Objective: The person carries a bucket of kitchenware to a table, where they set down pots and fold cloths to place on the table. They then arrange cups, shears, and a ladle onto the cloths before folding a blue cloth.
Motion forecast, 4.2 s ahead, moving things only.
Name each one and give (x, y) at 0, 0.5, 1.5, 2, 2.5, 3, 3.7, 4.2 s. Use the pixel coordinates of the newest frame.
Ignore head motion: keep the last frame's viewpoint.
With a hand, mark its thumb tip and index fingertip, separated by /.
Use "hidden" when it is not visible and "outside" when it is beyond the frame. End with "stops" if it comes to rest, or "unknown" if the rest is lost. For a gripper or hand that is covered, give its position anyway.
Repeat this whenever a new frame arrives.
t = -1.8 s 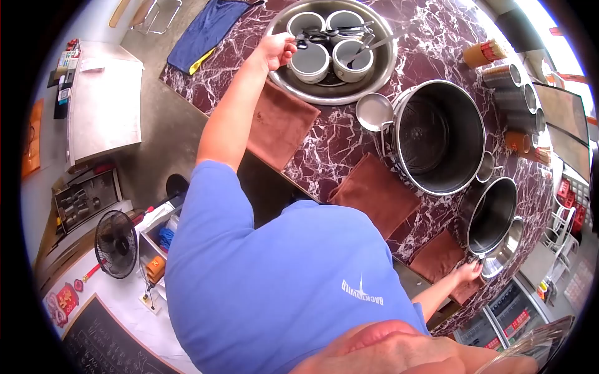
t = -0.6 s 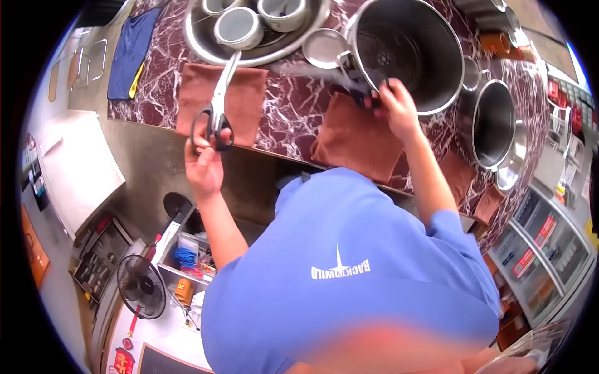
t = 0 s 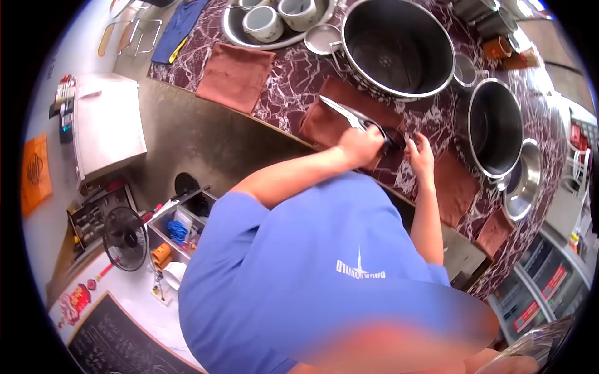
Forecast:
steel ladle: hidden outside outside (270, 30) (317, 62) (318, 58) (316, 53) (316, 53)
steel ladle: outside outside (309, 1) (445, 50) (506, 215) (493, 188) hidden hidden
left hand: (375, 144)/(374, 142) (374, 149)/(375, 145) (202, 15)/(208, 11) (264, 77)/(266, 69) (296, 96)/(297, 89) (308, 97)/(303, 86) outside outside
right hand: (409, 142)/(416, 134) (316, 0)/outside outside (438, 74)/(440, 73) (487, 226)/(486, 230) (484, 198)/(487, 200) (444, 190)/(449, 192) (420, 197)/(424, 197)

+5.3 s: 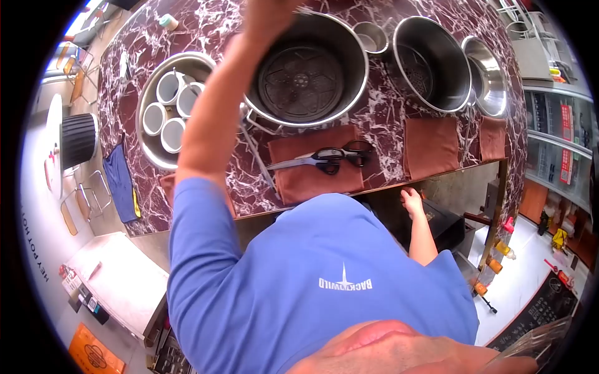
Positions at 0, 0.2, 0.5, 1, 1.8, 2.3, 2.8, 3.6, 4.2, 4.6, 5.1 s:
small metal tongs: (301, 10) (399, 23) (389, 53) hidden hidden (380, 52) (380, 52) (380, 52) (380, 52) hidden hidden
pair of white ceramic cups: (182, 119) (182, 119) (182, 119) (182, 119) (187, 120) (180, 82) (499, 83) (483, 82) (477, 79) hidden hidden
left hand: outside (412, 27)/(401, 18) (394, 57)/(391, 47) (269, 109)/(260, 98) (205, 194)/(189, 195) (208, 193)/(192, 193) (227, 222)/(224, 227) (343, 247)/(337, 252) (347, 247)/(343, 249) (315, 264)/(316, 264) (253, 278)/(254, 275)
right hand: (402, 192)/(401, 190) (412, 198)/(412, 194) (414, 231)/(414, 230) (311, 111)/(308, 108) (175, 125)/(184, 111) (176, 80)/(190, 63) (521, 77)/(524, 71) (489, 81)/(486, 76) (483, 77)/(479, 67) (442, 34)/(441, 25) (182, 117)/(182, 110)

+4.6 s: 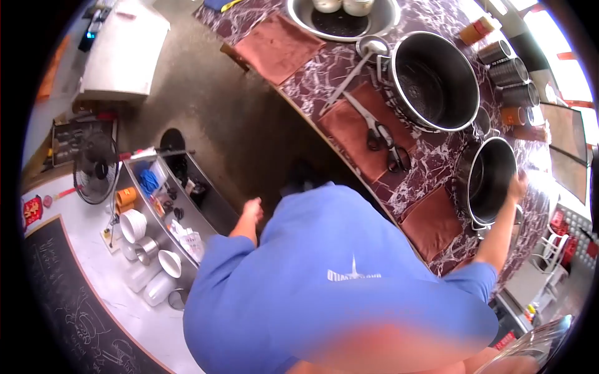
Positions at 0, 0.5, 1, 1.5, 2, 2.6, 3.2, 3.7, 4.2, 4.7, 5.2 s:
pair of white ceramic cups: (342, 5) (342, 5) outside outside (348, 27) (342, 13) outside outside outside stops
black perforated steamer plate: (339, 22) (339, 22) (339, 22) (340, 18) (344, 24) (341, 16) (328, 9) (328, 9) hidden hidden hidden
blue and yellow cloth: (221, 5) (221, 5) (221, 5) (221, 5) (221, 5) (221, 5) (221, 5) (221, 5) outside (235, 2) (199, 1)
left hand: (258, 198)/(258, 200) (210, 145)/(212, 146) (201, 83)/(202, 83) outside/(322, 1) (330, 0)/(327, 0) (337, 18)/(338, 19) (260, 6)/(263, 3) outside (224, 13)/(223, 11) outside outside
right hand: (516, 171)/(521, 168) (360, 5)/(363, 5) outside outside (353, 17)/(360, 12) (349, 6)/(356, 2) outside outside outside (245, 1)/(247, 0) (212, 3)/(213, 1)

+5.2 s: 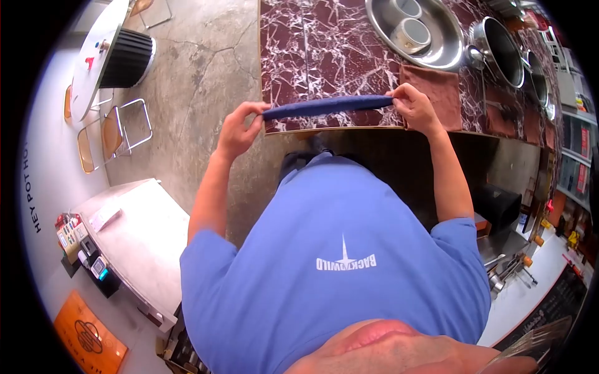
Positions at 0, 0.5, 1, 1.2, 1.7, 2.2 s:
blue and yellow cloth: (327, 106) (330, 95) (309, 91) (315, 96) stops
left hand: (261, 115)/(261, 110) (282, 84)/(279, 81) (273, 92)/(274, 88) (306, 88)/(307, 75) (308, 76)/(304, 66) (311, 84)/(313, 78)
right hand: (395, 99)/(394, 96) (368, 88)/(379, 85) (303, 103)/(306, 93) (306, 146)/(308, 136) (291, 260)/(289, 259) (249, 236)/(245, 235)

